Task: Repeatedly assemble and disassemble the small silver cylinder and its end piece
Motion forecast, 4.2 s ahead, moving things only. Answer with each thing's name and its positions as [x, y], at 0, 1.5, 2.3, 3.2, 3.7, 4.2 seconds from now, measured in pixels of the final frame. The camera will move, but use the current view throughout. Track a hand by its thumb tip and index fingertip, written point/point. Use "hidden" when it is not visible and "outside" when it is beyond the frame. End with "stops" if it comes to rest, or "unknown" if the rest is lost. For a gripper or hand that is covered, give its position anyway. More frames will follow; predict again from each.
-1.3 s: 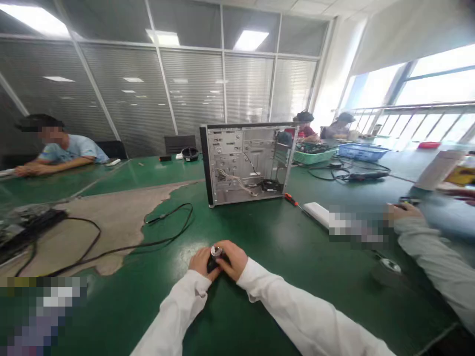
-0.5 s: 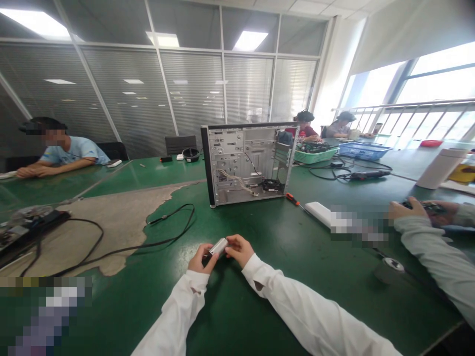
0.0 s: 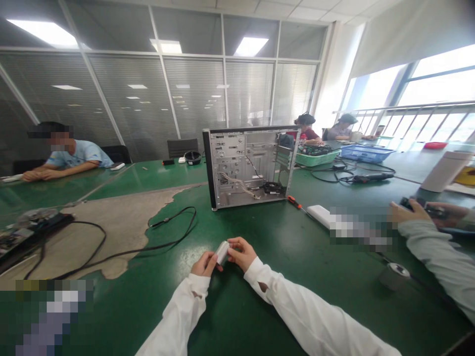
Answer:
left hand: [216, 255]/[219, 258] [221, 271]/[220, 254] stops
right hand: [228, 250]/[229, 243] [226, 270]/[221, 247] [228, 254]/[229, 244] [230, 251]/[227, 250] [234, 255]/[232, 254] [239, 254]/[234, 249]

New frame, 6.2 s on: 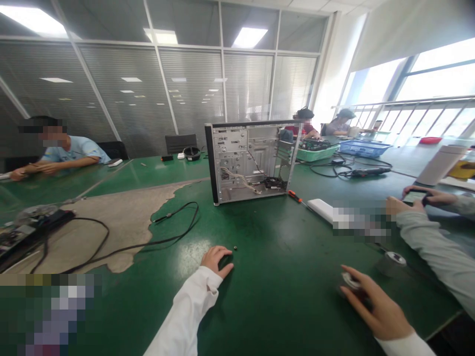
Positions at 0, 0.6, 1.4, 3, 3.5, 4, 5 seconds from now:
small silver cylinder: [352, 285] [409, 286] [414, 284] stops
small silver cylinder: [390, 264] [390, 264] [390, 264] [390, 264] [390, 264] [387, 261] [221, 251]
left hand: [231, 265]/[230, 254] [229, 263]/[230, 254] [226, 259]/[227, 252] [225, 260]/[228, 253] [226, 260]/[228, 254] [226, 260]/[227, 254] [226, 262]/[222, 244]
right hand: [346, 294]/[344, 269] [381, 277]/[406, 260] [262, 263]/[255, 266] unknown

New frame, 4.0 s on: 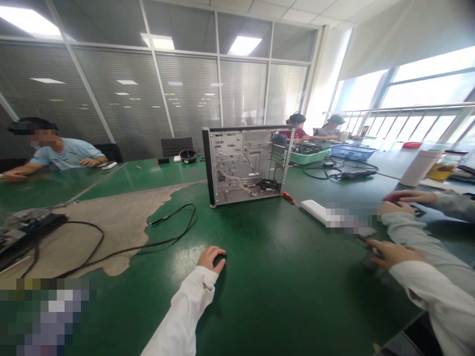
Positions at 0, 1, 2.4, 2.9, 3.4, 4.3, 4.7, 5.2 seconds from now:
small silver cylinder: [375, 257] [219, 251] [225, 245] [223, 243] [220, 243] [228, 235] [232, 233] [223, 245]
left hand: [224, 259]/[225, 254] [224, 262]/[220, 244] [224, 260]/[218, 240] [221, 255]/[217, 243] [217, 248]/[214, 246] [215, 246]/[219, 246] [215, 246]/[219, 245] [212, 246]/[213, 242]
right hand: [373, 253]/[369, 246] [235, 261]/[229, 235] [227, 241]/[230, 235] [228, 239]/[229, 237] [226, 246]/[228, 238] [232, 234]/[229, 237] [233, 233]/[228, 236] [227, 251]/[223, 240]

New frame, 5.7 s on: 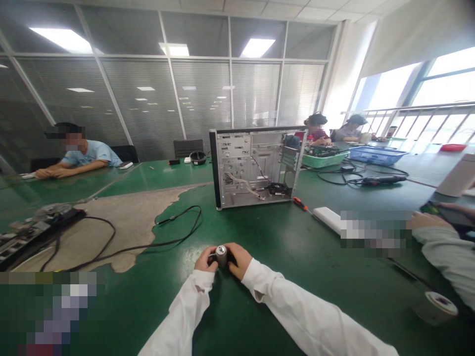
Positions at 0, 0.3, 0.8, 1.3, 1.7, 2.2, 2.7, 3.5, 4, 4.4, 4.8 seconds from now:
small dark end piece: hidden hidden hidden hidden [222, 250] [235, 230] [235, 230] [233, 253] stops
right hand: [232, 266]/[222, 250] [232, 266]/[223, 256] [232, 266]/[223, 255] [223, 255]/[218, 248] [223, 252]/[222, 251] [236, 230]/[234, 232] [239, 232]/[236, 231] [237, 257]/[230, 246] [239, 258]/[231, 247] [250, 237]/[247, 228] [253, 230]/[252, 226]

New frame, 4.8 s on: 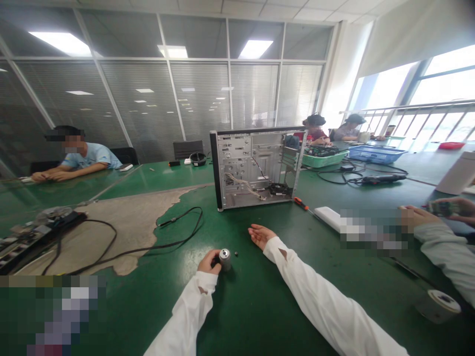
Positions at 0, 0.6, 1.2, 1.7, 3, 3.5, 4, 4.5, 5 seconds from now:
small silver cylinder: [225, 259] [231, 267] [352, 309] outside [414, 284] stops
small dark end piece: [236, 254] [236, 254] [236, 254] [236, 254] hidden [236, 266] [237, 266] stops
left hand: [217, 266]/[223, 254] [225, 269]/[230, 262] [231, 266]/[233, 263] [230, 266]/[233, 263] [223, 261]/[226, 256] stops
right hand: [255, 231]/[254, 227] [235, 277]/[224, 258] [350, 318]/[344, 288] [456, 326]/outside [236, 260]/[232, 246] [240, 273]/[235, 264] [238, 271]/[236, 265] [240, 272]/[235, 265] [240, 272]/[238, 268]

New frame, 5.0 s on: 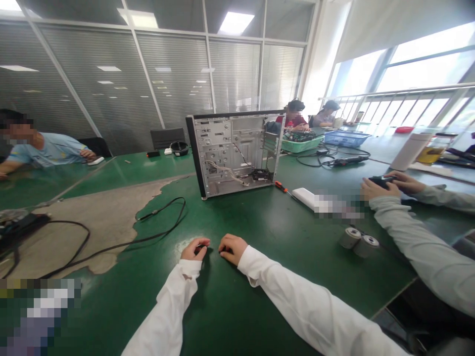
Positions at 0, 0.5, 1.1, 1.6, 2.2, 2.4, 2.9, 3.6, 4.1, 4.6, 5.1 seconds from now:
small silver cylinder: [350, 237] [350, 237] [350, 237] [350, 237] [350, 236] [349, 234] [233, 241] [213, 243] [214, 243] [214, 242] [217, 241]
small dark end piece: [220, 253] [282, 246] [368, 236] [368, 236] hidden hidden hidden hidden hidden hidden hidden
left hand: [205, 247]/[208, 241] [206, 246]/[208, 240] [207, 244]/[208, 238] [207, 244]/[209, 238] [207, 245]/[209, 240] [208, 245]/[209, 240] [208, 247]/[210, 240] [217, 254]/[213, 241] stops
right hand: [223, 255]/[220, 252] [290, 277]/[287, 276] [371, 237]/[373, 237] [371, 236]/[374, 236] [349, 241]/[352, 224] [343, 237]/[343, 229] [232, 248]/[228, 229] [221, 250]/[213, 237] [221, 247]/[212, 239] [221, 247]/[213, 238] [220, 239]/[224, 231]

